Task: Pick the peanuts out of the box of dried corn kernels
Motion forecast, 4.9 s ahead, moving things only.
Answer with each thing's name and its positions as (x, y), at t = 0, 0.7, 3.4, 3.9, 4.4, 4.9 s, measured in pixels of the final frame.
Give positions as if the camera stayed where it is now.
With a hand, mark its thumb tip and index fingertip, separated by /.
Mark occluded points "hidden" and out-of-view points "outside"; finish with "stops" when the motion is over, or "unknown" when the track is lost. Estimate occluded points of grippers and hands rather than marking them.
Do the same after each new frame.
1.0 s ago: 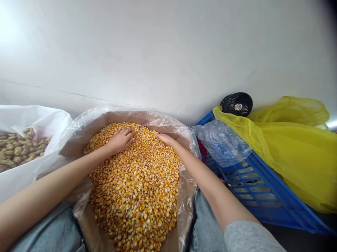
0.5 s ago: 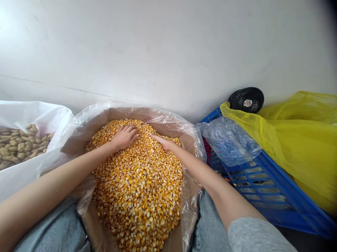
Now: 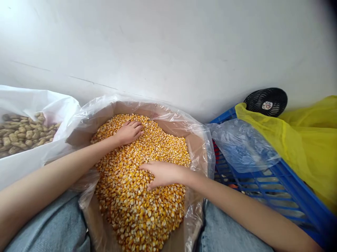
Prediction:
left hand: (143, 132)/(143, 127) (143, 134)/(144, 128) (125, 116)/(130, 114) stops
right hand: (149, 183)/(140, 167) (150, 145)/(143, 146) unknown

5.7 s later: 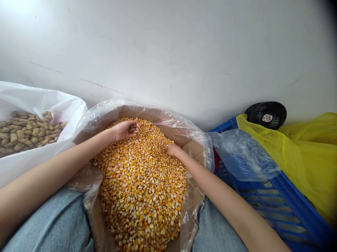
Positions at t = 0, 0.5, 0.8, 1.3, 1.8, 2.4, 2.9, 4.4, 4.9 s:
handful of peanuts in shells: (132, 129) (136, 133) (142, 139) (136, 133) (135, 132) (137, 134) (137, 135) (137, 133) (129, 126)
left hand: (137, 124)/(138, 126) (140, 127)/(143, 131) (147, 134)/(150, 138) (142, 129)/(143, 130) (140, 129)/(141, 129) (142, 131)/(144, 133) (143, 130)/(146, 133) (142, 129)/(145, 130) (134, 121)/(138, 121)
right hand: (165, 150)/(166, 150) (163, 144)/(167, 144) (162, 141)/(165, 143) (169, 153)/(171, 152) (168, 150)/(170, 151) (160, 142)/(165, 146) (156, 156)/(158, 155) unknown

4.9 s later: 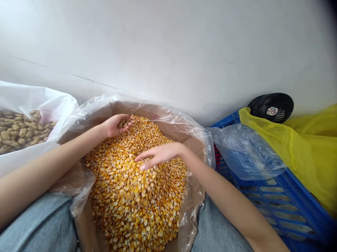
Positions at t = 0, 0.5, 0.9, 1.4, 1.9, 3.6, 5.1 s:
handful of peanuts in shells: (124, 124) (124, 126) (125, 126) (133, 133) (130, 131) (130, 131) (126, 129)
left hand: (129, 118)/(133, 119) (130, 120)/(134, 121) (131, 120)/(134, 122) (138, 127)/(142, 130) (136, 125)/(140, 126) (137, 125)/(139, 127) (133, 122)/(135, 123)
right hand: (145, 165)/(136, 157) (164, 142)/(165, 144) (151, 154)/(152, 151) (148, 139)/(148, 134) (151, 157)/(150, 154) (157, 152)/(156, 158) (162, 154)/(161, 159)

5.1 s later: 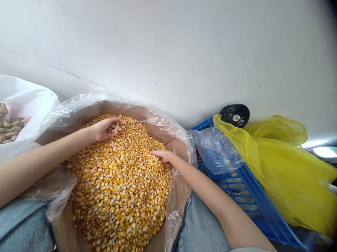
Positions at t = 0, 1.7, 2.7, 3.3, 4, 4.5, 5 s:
right hand: (149, 154)/(147, 159) (146, 139)/(142, 144) (148, 142)/(151, 143) (148, 149)/(147, 146) (155, 145)/(151, 143) (158, 166)/(162, 164) (150, 136)/(152, 140)

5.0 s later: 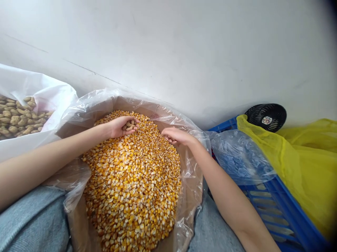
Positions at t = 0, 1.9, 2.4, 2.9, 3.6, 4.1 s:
handful of peanuts in shells: (129, 126) (130, 121) (127, 116) stops
left hand: (136, 120)/(139, 122) (134, 114)/(140, 115) (130, 108)/(136, 110) stops
right hand: (163, 135)/(164, 139) (157, 137)/(150, 144) (139, 154)/(130, 156) (156, 136)/(156, 136) (144, 134)/(138, 142) (156, 145)/(156, 143)

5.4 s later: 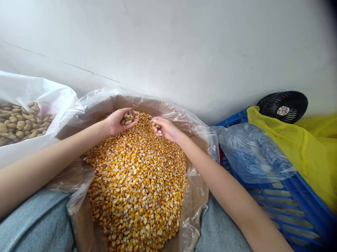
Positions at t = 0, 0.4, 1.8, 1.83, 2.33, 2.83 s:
right hand: (153, 124)/(151, 124) (156, 134)/(162, 139) (149, 193)/(148, 195) (149, 194)/(149, 197) (156, 150)/(159, 147) (158, 149)/(161, 148)

